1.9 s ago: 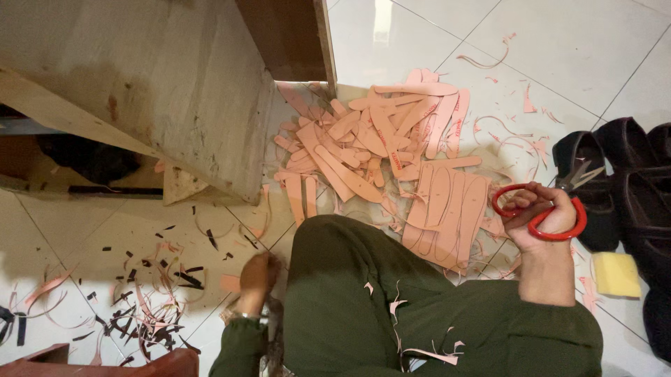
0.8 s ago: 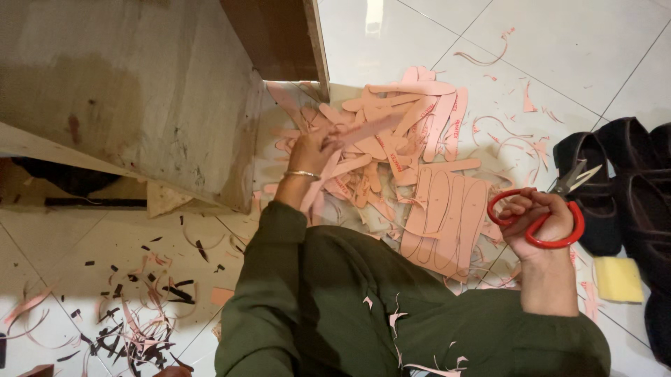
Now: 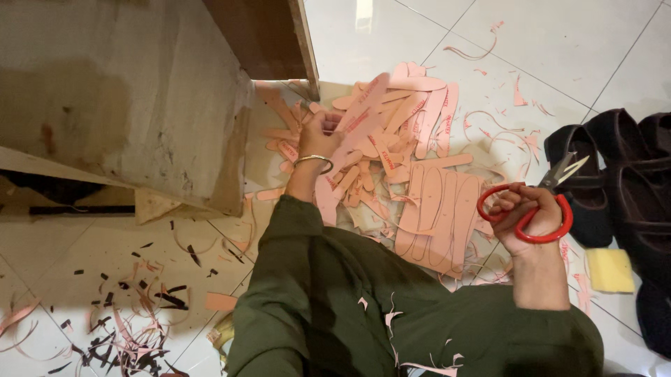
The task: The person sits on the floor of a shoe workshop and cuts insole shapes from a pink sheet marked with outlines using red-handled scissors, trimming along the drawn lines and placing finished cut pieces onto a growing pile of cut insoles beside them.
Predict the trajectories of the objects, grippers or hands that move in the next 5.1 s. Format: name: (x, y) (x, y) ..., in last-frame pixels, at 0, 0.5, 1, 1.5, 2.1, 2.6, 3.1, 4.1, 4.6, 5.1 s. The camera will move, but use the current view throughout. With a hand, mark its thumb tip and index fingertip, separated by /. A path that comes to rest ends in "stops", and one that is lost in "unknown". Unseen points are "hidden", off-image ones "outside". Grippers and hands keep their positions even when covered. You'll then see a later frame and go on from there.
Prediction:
red-handled scissors: (537, 197) (515, 192) (489, 184) (523, 192) (554, 183) (538, 179) (527, 181) (461, 194) (431, 203) (431, 204)
pink sheet with insole outlines: (437, 217) (437, 217) (445, 202) (461, 187) (441, 118) (456, 136) (458, 125) (378, 93) (374, 103) (371, 107)
bunch of cut pink insoles: (352, 136) (319, 153) stops
left hand: (343, 132)/(341, 120) (408, 200)/(400, 190) (398, 201)/(398, 195) (427, 192)/(414, 156) (387, 156)/(384, 142) (428, 202)/(432, 198) (437, 198)/(441, 202) (403, 161)/(393, 153) (409, 167)/(410, 166) (413, 170)/(412, 168)
right hand: (524, 190)/(517, 190) (494, 186)/(490, 189) (486, 181)/(491, 183) (510, 196)/(521, 180) (522, 175)/(522, 172) (495, 181)/(503, 172) (483, 183)/(492, 169) (440, 203)/(441, 193) (414, 213)/(412, 204) (415, 216)/(410, 208)

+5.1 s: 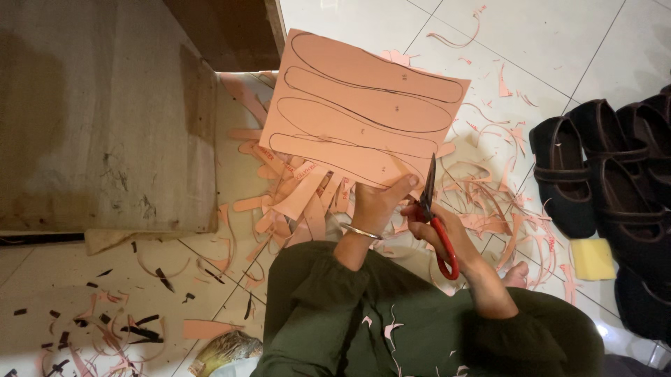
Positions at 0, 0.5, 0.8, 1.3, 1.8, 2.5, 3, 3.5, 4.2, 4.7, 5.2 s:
red-handled scissors: (429, 212) (431, 210) (432, 211) (433, 209) (417, 203) (420, 204) (422, 205) stops
pink sheet with insole outlines: (364, 109) (359, 116) (359, 115) (358, 109) (350, 103) (363, 95) (385, 91) (389, 90) (392, 88) (411, 94) (399, 98)
left hand: (412, 178)/(409, 175) (413, 180)/(414, 177) (413, 181)/(413, 177) (408, 180)/(409, 177) (398, 180)/(404, 178) (401, 174)/(401, 175) (400, 166)/(399, 165) (401, 168)/(399, 168) (399, 168)/(398, 172) (408, 176)/(405, 176) (404, 169)/(402, 173)
right hand: (413, 225)/(406, 215) (419, 223)/(413, 222) (421, 220)/(418, 230) (420, 219)/(419, 227) (418, 229)/(416, 213) (414, 227)/(406, 205) (421, 214)/(403, 214) (418, 217)/(408, 222) (413, 220)/(408, 222) (425, 215)/(409, 224) (414, 219)/(407, 231)

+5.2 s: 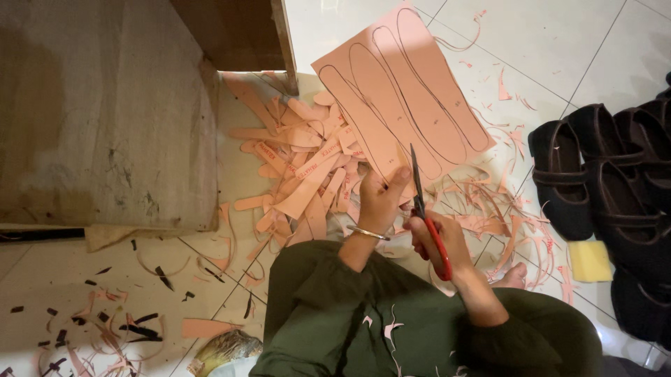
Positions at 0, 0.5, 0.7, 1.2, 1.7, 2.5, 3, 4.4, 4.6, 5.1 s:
red-handled scissors: (423, 210) (426, 211) (426, 211) (419, 210) (453, 225) (443, 232) (433, 232) (434, 217) stops
pink sheet with insole outlines: (402, 99) (412, 99) (411, 100) (398, 100) (380, 102) (414, 97) (380, 100) (421, 117) (422, 117) (441, 123)
left hand: (406, 170)/(404, 174) (413, 173)/(411, 185) (411, 174)/(412, 180) (392, 164)/(394, 176) (380, 155)/(375, 172) (389, 159)/(379, 171) (375, 153)/(368, 174) (411, 174)/(407, 194) (411, 174)/(407, 194) (421, 182)/(412, 202)
right hand: (415, 219)/(408, 231) (417, 218)/(408, 222) (416, 218)/(414, 235) (417, 222)/(406, 230) (467, 232)/(438, 249) (457, 230)/(429, 261) (447, 232)/(421, 257) (443, 220)/(423, 241) (440, 220)/(429, 245) (436, 217)/(429, 239)

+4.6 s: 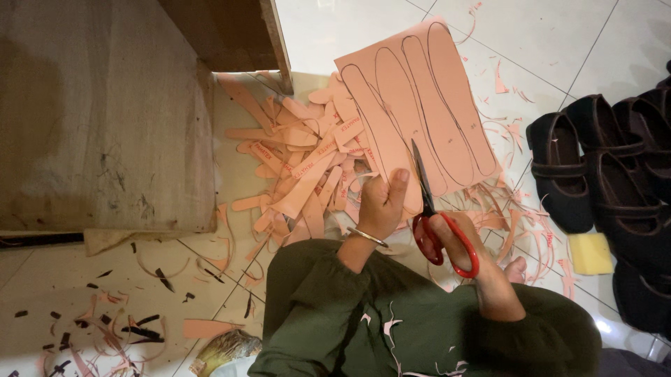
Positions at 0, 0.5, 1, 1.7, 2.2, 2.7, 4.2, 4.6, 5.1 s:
pink sheet with insole outlines: (414, 113) (435, 119) (414, 119) (409, 128) (419, 126) (421, 125) (429, 130) (412, 137) (415, 138)
left hand: (404, 171)/(402, 191) (416, 179)/(407, 199) (407, 176)/(402, 191) (399, 174)/(401, 184) (406, 177)/(400, 196) (406, 178)/(399, 202) (408, 183)/(406, 194) (400, 174)/(399, 186) (400, 176)/(397, 193)
right hand: (436, 216)/(426, 241) (432, 213)/(426, 236) (425, 221)/(428, 237) (429, 219)/(418, 239) (428, 221)/(427, 242) (437, 226)/(434, 245) (425, 229)/(433, 243) (423, 239)/(431, 245) (421, 238)/(428, 250)

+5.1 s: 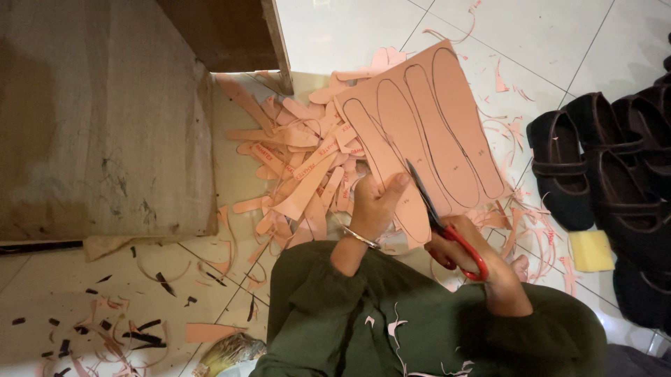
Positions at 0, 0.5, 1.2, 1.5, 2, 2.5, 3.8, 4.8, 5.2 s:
red-handled scissors: (438, 225) (456, 211) (549, 190) outside outside (601, 197) (528, 183) (435, 209) (432, 206)
pink sheet with insole outlines: (419, 138) (355, 130) (422, 159) (540, 159) (499, 201) (473, 183) (418, 122) (363, 117) (359, 121)
left hand: (405, 176)/(402, 193) (365, 163)/(365, 163) (414, 217)/(414, 212) (388, 193)/(386, 180) (433, 233)/(435, 229) (431, 207)/(410, 205) (409, 172)/(410, 160) (414, 168)/(413, 166) (413, 169)/(410, 169)
right hand: (425, 238)/(432, 250) (448, 214)/(437, 229) (519, 186)/(510, 183) (659, 204)/(646, 187) (637, 186)/(626, 185) (561, 186)/(561, 190) (494, 192)/(493, 184) (420, 219)/(420, 224) (418, 212)/(420, 221)

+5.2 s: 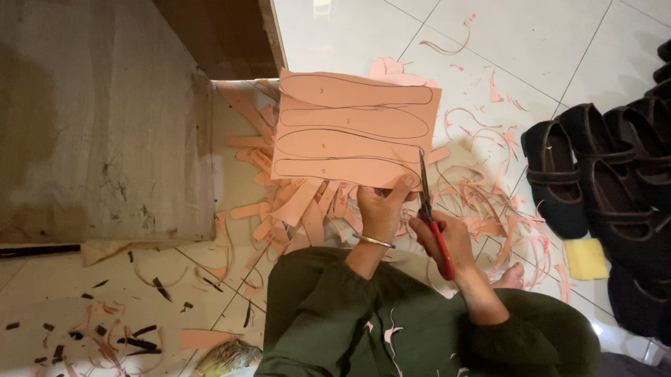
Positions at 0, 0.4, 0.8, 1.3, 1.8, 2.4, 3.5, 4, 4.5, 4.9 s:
red-handled scissors: (428, 214) (435, 215) (436, 213) (440, 220) (424, 228) (418, 208) (388, 238) (404, 229) stops
pink sheet with insole outlines: (356, 130) (367, 126) (367, 125) (389, 117) (374, 128) (358, 119) (355, 130) (376, 120) (370, 117) (367, 115)
left hand: (408, 177)/(406, 177) (415, 182)/(413, 182) (414, 182)/(412, 184) (413, 184)/(411, 185) (406, 186)/(401, 177) (388, 176)/(382, 163) (374, 161)/(360, 156) (376, 157)/(356, 154) (374, 162)/(350, 157) (374, 160)/(351, 153)
right hand: (414, 220)/(416, 228) (419, 216)/(420, 226) (421, 220)/(422, 232) (424, 230)/(428, 240) (411, 234)/(424, 236) (416, 221)/(420, 225) (379, 247)/(384, 242) (399, 239)/(391, 242) (402, 236)/(395, 244) (403, 237)/(397, 246)

